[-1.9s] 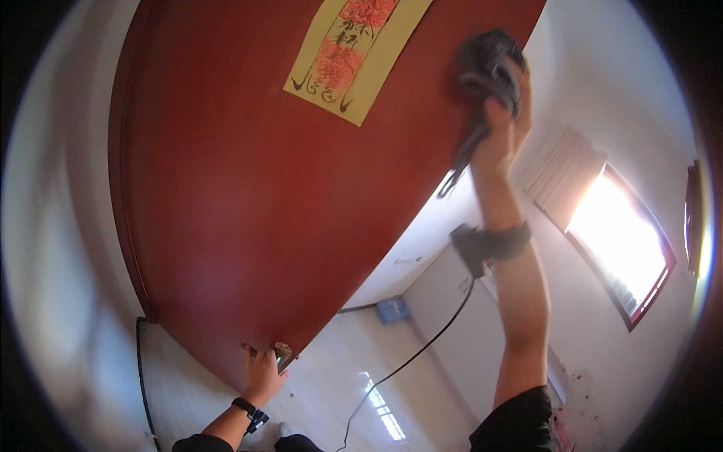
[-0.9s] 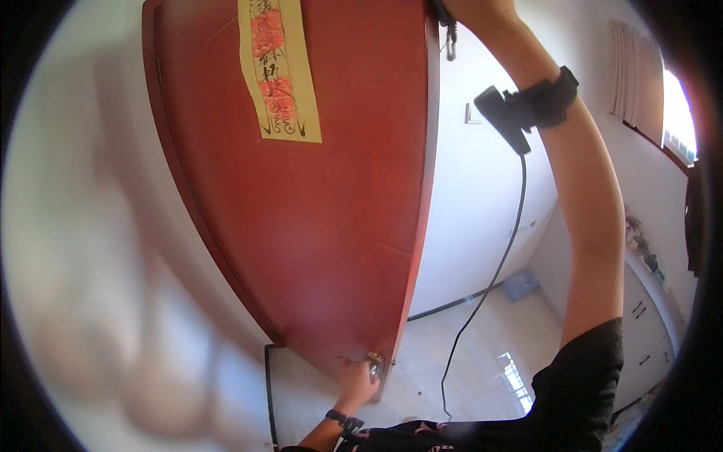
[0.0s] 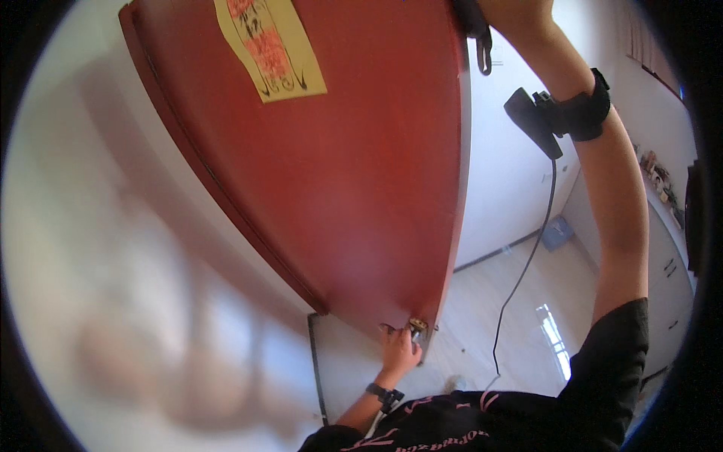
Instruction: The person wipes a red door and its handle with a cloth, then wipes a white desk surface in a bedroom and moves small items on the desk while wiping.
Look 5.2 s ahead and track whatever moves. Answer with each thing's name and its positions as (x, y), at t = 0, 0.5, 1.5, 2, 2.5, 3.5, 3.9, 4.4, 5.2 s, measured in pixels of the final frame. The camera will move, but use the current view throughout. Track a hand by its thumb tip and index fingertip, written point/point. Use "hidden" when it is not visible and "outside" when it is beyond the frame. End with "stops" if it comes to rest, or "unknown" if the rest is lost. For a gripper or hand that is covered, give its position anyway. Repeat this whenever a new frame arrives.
gray cleaning cloth: (472, 20) (432, 204) (417, 302) (406, 332) (354, 367) (206, 343) (288, 341) (339, 393) (360, 415)
red wooden door: (339, 158) (311, 145) (294, 151) (272, 263) (210, 333) (134, 332) (167, 346) (209, 348) (194, 320)
left hand: (416, 343)/(408, 324) (410, 341)/(405, 326) (398, 346)/(391, 332) (382, 364)/(380, 352) (316, 427)/(266, 389) (278, 425)/(233, 410) (277, 448)/(262, 437) outside/(211, 438) (249, 445)/(224, 433)
right hand: outside (457, 202)/(459, 197) (416, 306)/(422, 288) (401, 332)/(398, 334) (350, 365)/(341, 355) (202, 361)/(198, 315) (281, 339)/(289, 317) (331, 389)/(340, 379) (351, 399)/(347, 402)

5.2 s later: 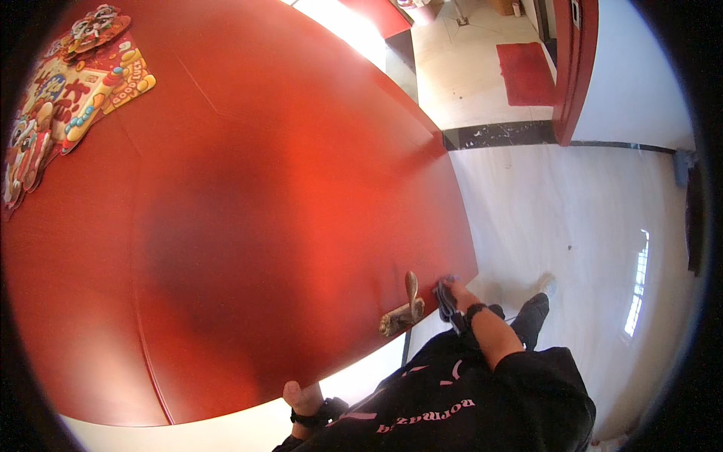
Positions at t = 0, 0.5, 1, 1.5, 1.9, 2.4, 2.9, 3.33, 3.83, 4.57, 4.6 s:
gray cleaning cloth: (445, 298) (379, 238) (278, 291) (378, 203) (429, 284) (276, 232) (336, 178) (420, 299) (324, 212) (368, 176) (379, 183)
red wooden door: (249, 215) (224, 216) (224, 202) (246, 222) (265, 224) (246, 239) (279, 244) (279, 253) (271, 252) stops
left hand: (294, 370)/(279, 343) (306, 374)/(295, 337) (306, 371)/(298, 330) (288, 390)/(288, 354) (258, 393)/(263, 351) (268, 390)/(264, 358) (258, 403)/(256, 368) (241, 410)/(241, 368) (270, 391)/(271, 366) (274, 413)/(276, 386) (272, 415)/(274, 388)
right hand: (442, 277)/(437, 280) (385, 232)/(372, 208) (300, 331)/(270, 289) (374, 214)/(377, 178) (423, 270)/(432, 261) (278, 309)/(264, 243) (321, 193)/(342, 150) (414, 279)/(423, 272) (351, 259)/(321, 212) (367, 194)/(366, 152) (376, 197)/(376, 158)

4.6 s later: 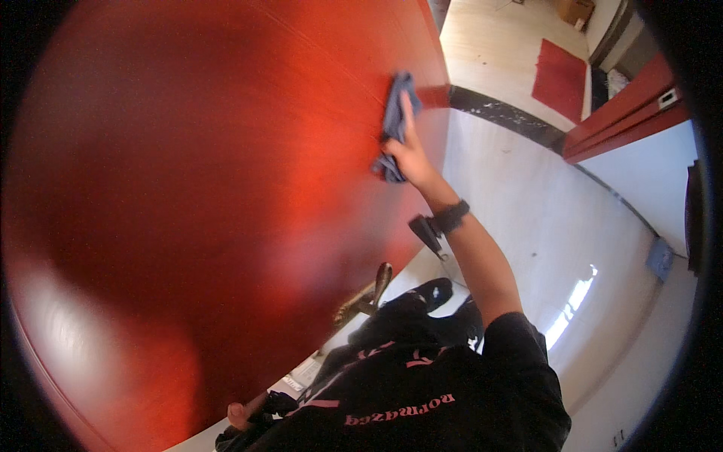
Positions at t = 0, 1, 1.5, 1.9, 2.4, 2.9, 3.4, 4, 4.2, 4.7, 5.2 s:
gray cleaning cloth: (395, 124) (52, 321) (18, 260) (205, 13) hidden hidden hidden hidden hidden hidden hidden
red wooden door: (232, 186) (122, 93) (148, 71) (178, 112) (188, 112) (100, 88) (83, 126) (111, 84) (130, 86) (71, 124) (50, 164)
left hand: (223, 403)/(220, 362) (281, 322)/(252, 293) (247, 332)/(238, 296) (212, 347)/(202, 311) (220, 349)/(211, 322) (219, 324)/(237, 295) (217, 308)/(222, 280) (226, 340)/(221, 307) (237, 349)/(225, 323) (243, 354)/(254, 320) (240, 323)/(247, 300)
right hand: (387, 140)/(402, 93) (175, 383)/(95, 408) unknown

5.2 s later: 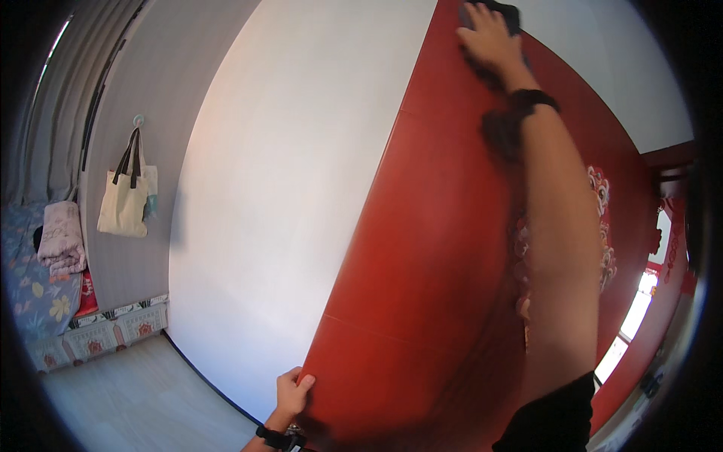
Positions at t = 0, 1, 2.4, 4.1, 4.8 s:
gray cleaning cloth: (491, 34) (611, 166) (622, 301) (470, 134) (520, 104)
red wooden door: (452, 277) (439, 322) (425, 379) (459, 343) (483, 322)
left hand: (310, 373)/(312, 374) (263, 369)/(274, 355) (237, 352)/(242, 336) (332, 364)/(332, 369) (327, 363)/(329, 367)
right hand: (477, 32)/(491, 8) (613, 140)/(618, 117) (609, 323)/(625, 291) (471, 130)/(463, 83) (514, 117)/(519, 81)

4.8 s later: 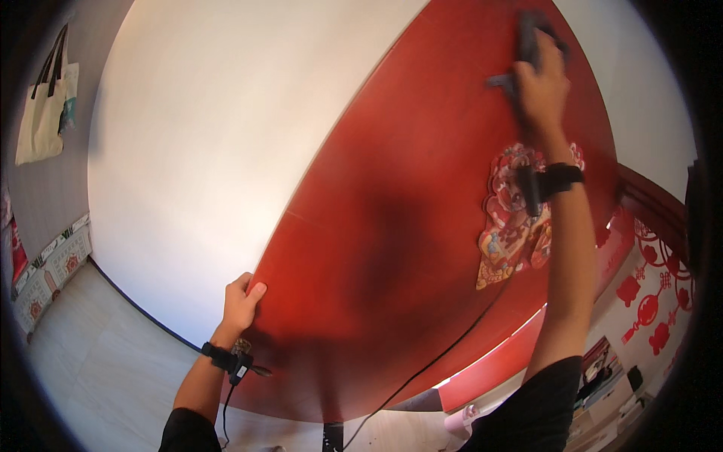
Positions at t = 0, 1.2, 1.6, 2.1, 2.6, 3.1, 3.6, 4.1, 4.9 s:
gray cleaning cloth: (531, 56) (537, 64) (581, 127) (577, 221) (489, 353) (379, 389) (398, 317) (240, 327) (445, 338)
red wooden door: (429, 249) (401, 235) (380, 233) (349, 276) (346, 300) (327, 281) (334, 268) (330, 278) (320, 291)
left hand: (263, 282)/(263, 286) (229, 276)/(238, 269) (204, 270)/(214, 269) (165, 265)/(176, 251) (166, 259)/(173, 243) (168, 270)/(163, 248) (175, 303)/(175, 283) (191, 340)/(210, 322) (192, 304)/(198, 292)
right hand: (521, 64)/(538, 38) (519, 46)/(550, 36) (576, 111)/(595, 99) (585, 206)/(602, 192) (470, 357)/(495, 349) (366, 387)/(388, 390) (359, 338)/(394, 317) (221, 354)/(222, 328) (423, 345)/(451, 337)

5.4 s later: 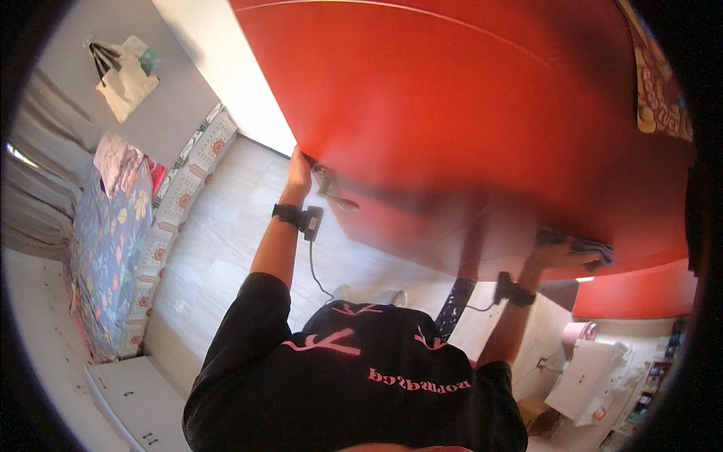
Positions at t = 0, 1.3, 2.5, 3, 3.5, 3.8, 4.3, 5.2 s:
gray cleaning cloth: (578, 246) (540, 252) (363, 229) (513, 264) (417, 256) (358, 232) (279, 248) (160, 258)
red wooden door: (474, 141) (477, 154) (476, 150) (472, 152) (456, 108) (438, 97) (383, 123) hidden
left hand: (293, 140)/(308, 137) (303, 185)/(320, 182) (311, 178)/(327, 179) (304, 180)/(320, 180) (307, 186)/(321, 177) (314, 189)/(323, 180) (268, 238)/(260, 229) (155, 263)/(150, 261)
right hand: (574, 233)/(595, 248) (530, 241)/(569, 252) (363, 234)/(365, 224) (521, 242)/(523, 233) (415, 232)/(407, 229) (365, 225)/(356, 226) (278, 234)/(272, 236) (170, 265)/(167, 267)

